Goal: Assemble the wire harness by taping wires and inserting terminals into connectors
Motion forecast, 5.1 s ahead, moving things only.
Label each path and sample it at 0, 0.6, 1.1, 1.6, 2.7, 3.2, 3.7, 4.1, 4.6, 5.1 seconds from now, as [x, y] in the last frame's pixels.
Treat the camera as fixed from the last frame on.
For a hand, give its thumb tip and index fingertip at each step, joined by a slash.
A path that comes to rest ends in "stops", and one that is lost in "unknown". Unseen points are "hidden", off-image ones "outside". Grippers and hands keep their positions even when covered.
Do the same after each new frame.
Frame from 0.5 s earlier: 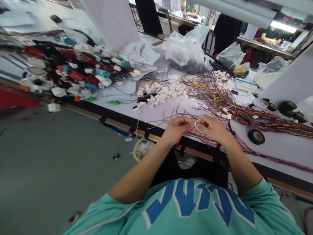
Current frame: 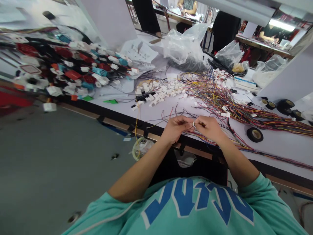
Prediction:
small white connector with yellow wire: [194, 123] [194, 124] [197, 113] [207, 118] [197, 108] [195, 114] [194, 113] [210, 127] [209, 131] [195, 141]
left hand: [196, 125]/[193, 123] [197, 127]/[193, 123] [198, 113]/[195, 111] [208, 119]/[205, 118] [202, 108]/[197, 107] [196, 113]/[193, 111] [197, 113]/[194, 113] [213, 128]/[208, 125] [209, 133]/[207, 129] [195, 142]/[196, 141]
right hand: [196, 126]/[198, 129] [196, 124]/[197, 127] [211, 125]/[208, 129] [216, 127]/[213, 127] [239, 139]/[235, 140] [257, 143]/[254, 140] [252, 151]/[247, 150] [251, 150]/[247, 152] stops

